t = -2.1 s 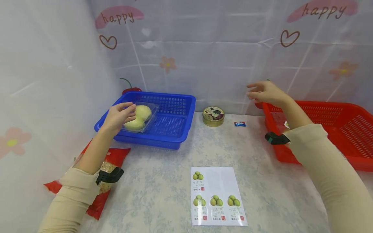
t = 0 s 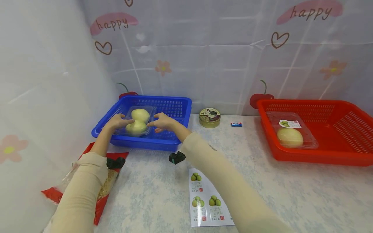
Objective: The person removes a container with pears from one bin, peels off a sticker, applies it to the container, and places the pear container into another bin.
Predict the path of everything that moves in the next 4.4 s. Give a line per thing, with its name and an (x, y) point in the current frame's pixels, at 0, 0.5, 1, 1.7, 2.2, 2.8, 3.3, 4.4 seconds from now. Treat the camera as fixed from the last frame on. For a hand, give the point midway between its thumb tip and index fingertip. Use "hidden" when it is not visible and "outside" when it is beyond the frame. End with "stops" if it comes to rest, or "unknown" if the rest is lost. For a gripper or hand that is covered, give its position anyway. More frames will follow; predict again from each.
clear plastic container with two pears: (138, 121) (141, 122) (145, 119) (149, 109) (158, 107) (178, 105) (190, 104) (214, 110)
left hand: (129, 119) (133, 126) (134, 120) (136, 110) (142, 106) (158, 103) (167, 101) (187, 104)
right hand: (153, 120) (155, 122) (158, 121) (164, 106) (177, 96) (201, 92) (215, 91) (242, 107)

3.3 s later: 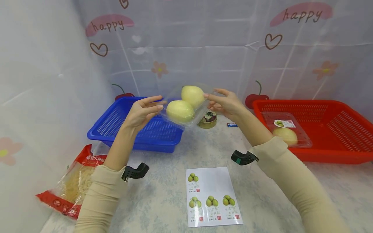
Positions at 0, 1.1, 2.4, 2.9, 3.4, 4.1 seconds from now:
clear plastic container with two pears: (186, 104) (210, 111) (221, 137) (220, 141) stops
left hand: (163, 102) (183, 105) (207, 127) (206, 131) (206, 133) (203, 142)
right hand: (211, 91) (238, 107) (244, 146) (242, 150) (240, 152) (246, 154)

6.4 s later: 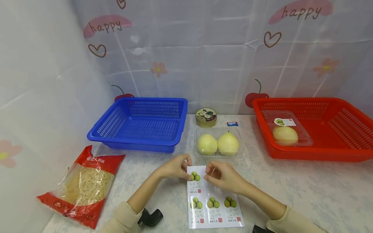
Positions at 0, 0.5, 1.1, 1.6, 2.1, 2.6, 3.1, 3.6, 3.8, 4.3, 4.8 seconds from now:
white sheet of pear stickers: (214, 197) (216, 196) (219, 191) (219, 191) (219, 193) (219, 193) (217, 195) (211, 193) stops
pear label sticker: (195, 182) (197, 181) (204, 174) (204, 173) (204, 174) (205, 175) (205, 175) (206, 172) (206, 172) (207, 169) (207, 168)
left hand: (192, 174) (193, 171) (205, 175) (207, 173) (207, 174) (206, 175) (207, 173) (208, 170) (210, 169) stops
right hand: (207, 177) (205, 166) (213, 161) (210, 163) (209, 166) (208, 169) (209, 167) (213, 161) (214, 161) (215, 158) (213, 156)

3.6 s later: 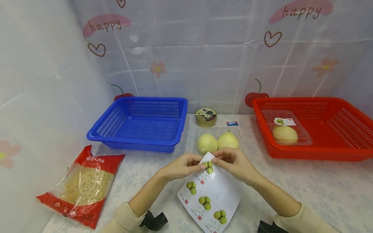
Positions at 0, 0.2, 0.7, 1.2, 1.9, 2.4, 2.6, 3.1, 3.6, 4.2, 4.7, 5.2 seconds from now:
white sheet of pear stickers: (212, 192) (213, 191) (212, 190) (212, 190) (209, 190) (208, 190) (207, 190) stops
left hand: (209, 170) (210, 169) (211, 170) (212, 168) (213, 166) (213, 166) (212, 165) (211, 162) (210, 159) stops

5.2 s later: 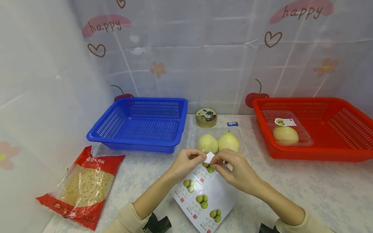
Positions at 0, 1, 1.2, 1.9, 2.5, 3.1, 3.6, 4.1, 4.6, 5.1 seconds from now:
white sheet of pear stickers: (206, 192) (207, 193) (207, 192) (208, 186) (206, 182) (208, 178) (208, 178) (209, 177) stops
pear label sticker: (205, 172) (206, 172) (207, 171) (209, 165) (209, 164) (210, 163) (210, 163) (210, 162) (212, 160) (213, 159)
left hand: (208, 158) (208, 159) (208, 159) (209, 173) (209, 171) (210, 167) stops
right hand: (214, 166) (216, 166) (217, 164) (219, 159) (220, 160) (219, 162) (220, 164) (221, 162) (223, 158) (225, 156)

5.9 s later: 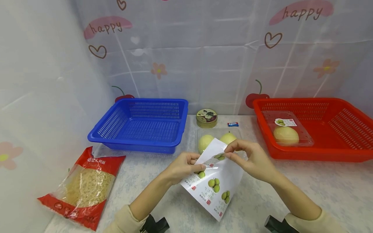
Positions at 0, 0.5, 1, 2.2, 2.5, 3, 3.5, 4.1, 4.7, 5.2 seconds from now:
white sheet of pear stickers: (213, 179) (217, 185) (219, 199) stops
pear label sticker: (215, 159) (225, 149) (233, 148) (222, 140) (222, 133) (222, 135) (221, 136) (220, 139) stops
left hand: (209, 168) (211, 172) (208, 192) (219, 136) (217, 129) (216, 131) (216, 132) (215, 135) (216, 136) (219, 142)
right hand: (227, 155) (239, 146) (245, 140) (226, 129) (227, 126) (227, 127) (226, 129) (225, 132) (223, 135) (222, 139)

